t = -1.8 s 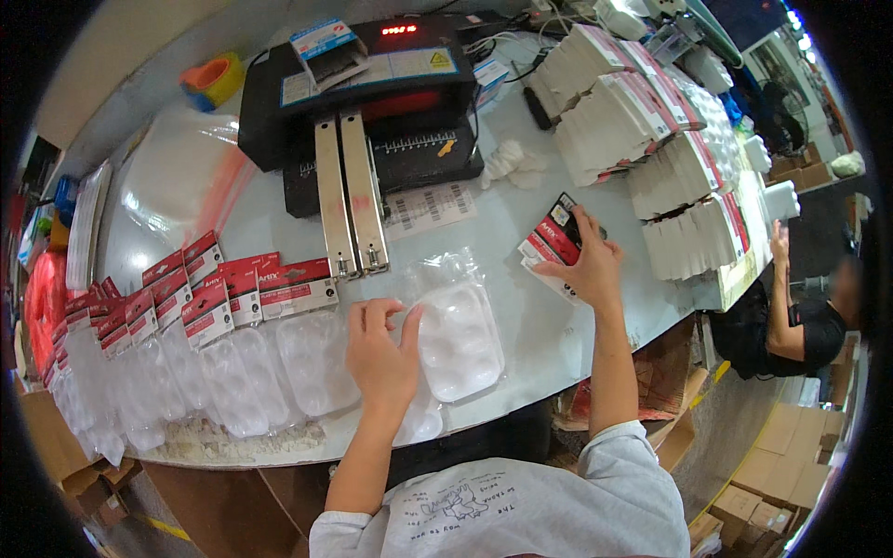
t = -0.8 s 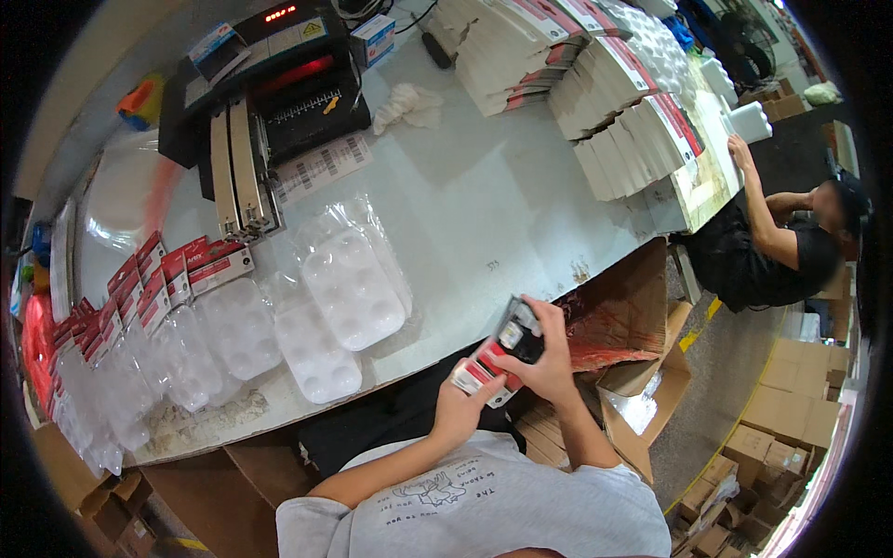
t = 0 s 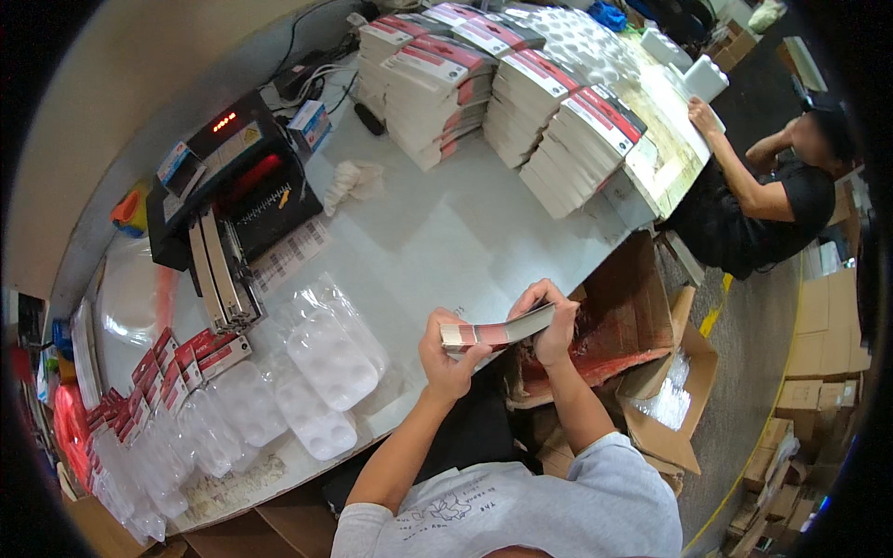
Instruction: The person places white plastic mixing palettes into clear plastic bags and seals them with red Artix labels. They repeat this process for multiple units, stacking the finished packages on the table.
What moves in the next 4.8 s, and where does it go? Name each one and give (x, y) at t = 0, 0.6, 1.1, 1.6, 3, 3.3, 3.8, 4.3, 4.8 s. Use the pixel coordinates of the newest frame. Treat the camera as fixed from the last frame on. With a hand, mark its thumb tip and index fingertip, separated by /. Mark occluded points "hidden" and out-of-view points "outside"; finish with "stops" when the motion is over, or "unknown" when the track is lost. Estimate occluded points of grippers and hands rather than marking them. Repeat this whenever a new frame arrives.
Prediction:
stack of red Artix label cards: (497, 331) (500, 458) (465, 281) (476, 260) (399, 233) stops
red Artix label card: hidden hidden hidden hidden (333, 391) (298, 367) (303, 360) (310, 334) (306, 346)
left hand: (484, 334)/(460, 328) (494, 480)/(502, 407) (428, 355)/(429, 331) (454, 370)/(443, 343) (351, 412)/(343, 409) (328, 408)/(332, 397) (296, 411)/(290, 407) (273, 358)/(285, 352) (255, 407)/(269, 376)
right hand: (577, 308)/(524, 306) (563, 451)/(542, 380) (422, 200)/(437, 233) (438, 178)/(441, 210) (344, 409)/(342, 366) (321, 360)/(328, 339) (369, 330)/(333, 307) (357, 312)/(361, 290) (379, 308)/(374, 292)

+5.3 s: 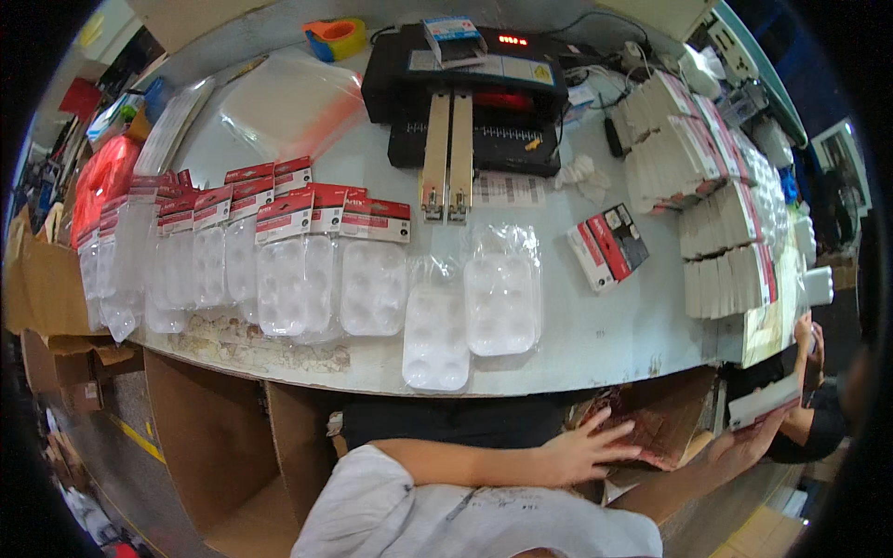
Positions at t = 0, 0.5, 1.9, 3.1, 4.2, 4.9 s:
red Artix label card: (763, 402) (604, 278) (440, 281) (259, 208) stops
bagged white mixing palette: (435, 338) (445, 342) (430, 354) (272, 274) stops
bagged white mixing palette: (502, 303) (502, 303) (502, 303) (502, 303) (520, 312) (470, 348)
left hand: (590, 473)/(611, 478) (475, 261)/(454, 262) (392, 289)/(401, 304) (455, 284)/(437, 272) (513, 269)/(490, 260) (447, 294)/(450, 288)
right hand: (779, 420)/(783, 395) (603, 308)/(615, 283) (488, 307)/(485, 319) (601, 184)/(617, 164) (573, 284)/(621, 246) (618, 267)/(617, 252)

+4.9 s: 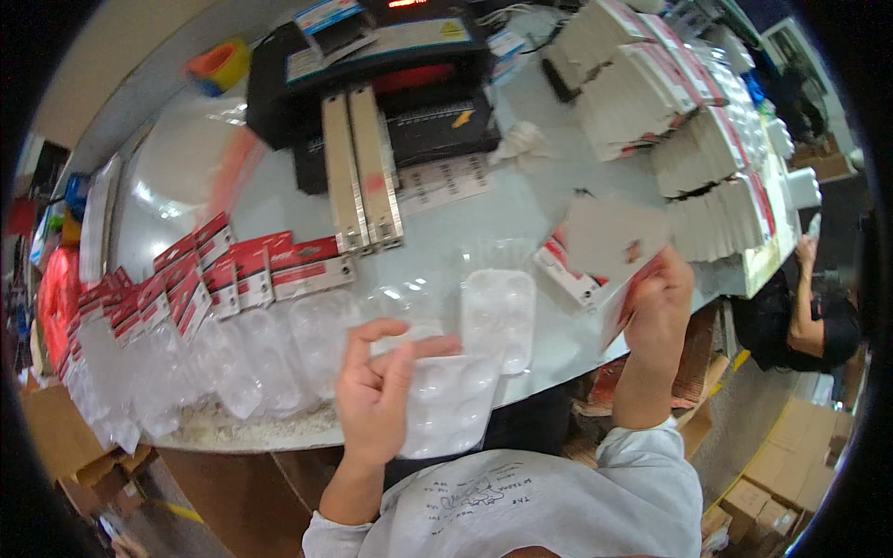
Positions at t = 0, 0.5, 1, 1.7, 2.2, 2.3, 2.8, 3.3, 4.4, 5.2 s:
red Artix label card: (618, 258) (412, 324) (389, 302) (382, 318) (361, 248) (358, 237) (207, 308) (177, 302) stops
bagged white mixing palette: (446, 402) (398, 394) (399, 381) (408, 402) (392, 335) (388, 322) (265, 375) (190, 379) stops
red Artix label card: hidden hidden hidden hidden hidden hidden hidden (600, 237) (397, 305) (400, 314)
bagged white mixing palette: (376, 378) (376, 378) (376, 378) (376, 378) (376, 378) (376, 378) (376, 378) (385, 380) (389, 376) (403, 391)
left hand: (404, 346)/(407, 335) (402, 357)/(401, 361) (354, 341)/(371, 341) (356, 356)/(373, 361) (336, 277)/(354, 293) (331, 265)/(348, 284) (207, 335)/(209, 327) (374, 338)/(373, 340) (356, 342)/(363, 342) (350, 346)/(361, 355)
right hand: (602, 275)/(597, 245) (421, 350)/(456, 316) (461, 327)/(460, 336) (462, 338)/(461, 345) (433, 262)/(429, 276) (432, 247)/(426, 263) (550, 254)/(589, 197) (557, 258)/(588, 220) (456, 315)/(455, 315) (461, 338)/(462, 343)

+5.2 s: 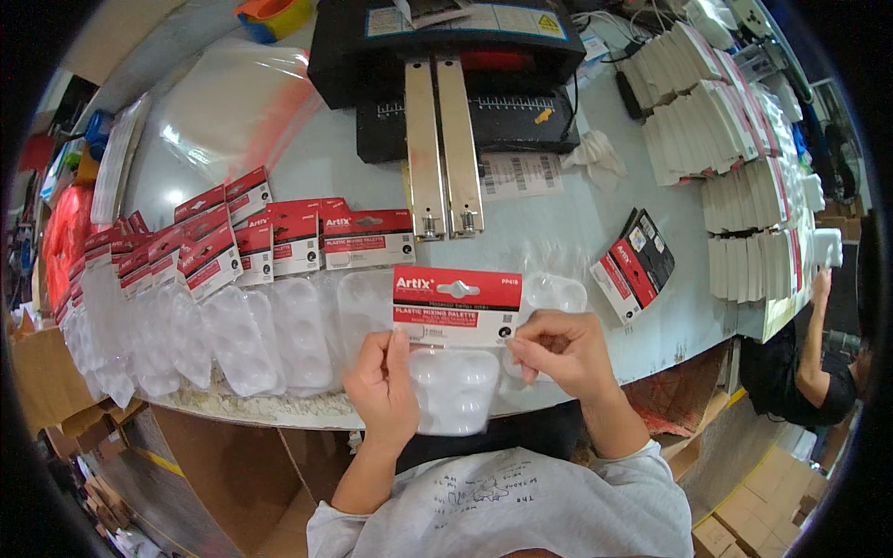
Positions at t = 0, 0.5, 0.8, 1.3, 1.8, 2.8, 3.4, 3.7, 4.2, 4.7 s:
red Artix label card: (456, 307) (431, 221) (266, 250) (233, 248) stops
bagged white mixing palette: (453, 391) (445, 312) (293, 343) (247, 335) stops
red Artix label card: hidden hidden hidden (642, 270) (498, 317) (454, 295) (432, 222) (431, 220) (278, 263) (278, 263)
bagged white mixing palette: (488, 362) (488, 362) (488, 362) (450, 360) (464, 393) (455, 376) (440, 312) (442, 319) (329, 348) (329, 348)
left hand: (395, 333)/(402, 343) (385, 251)/(396, 272) (273, 292)/(247, 271) (423, 328)/(418, 325) (449, 348)/(451, 347) (405, 329)/(413, 334) (388, 248)/(397, 270) (383, 250)/(390, 260) (449, 323)/(430, 312) (457, 352)/(447, 323)
right hand: (513, 340)/(511, 345) (490, 242)/(481, 250) (612, 255)/(652, 215) (615, 272)/(645, 240) (493, 326)/(492, 287) (517, 329)/(510, 339) (493, 245)/(484, 257) (507, 247)/(499, 251) (603, 285)/(646, 240) (498, 317)/(491, 279)

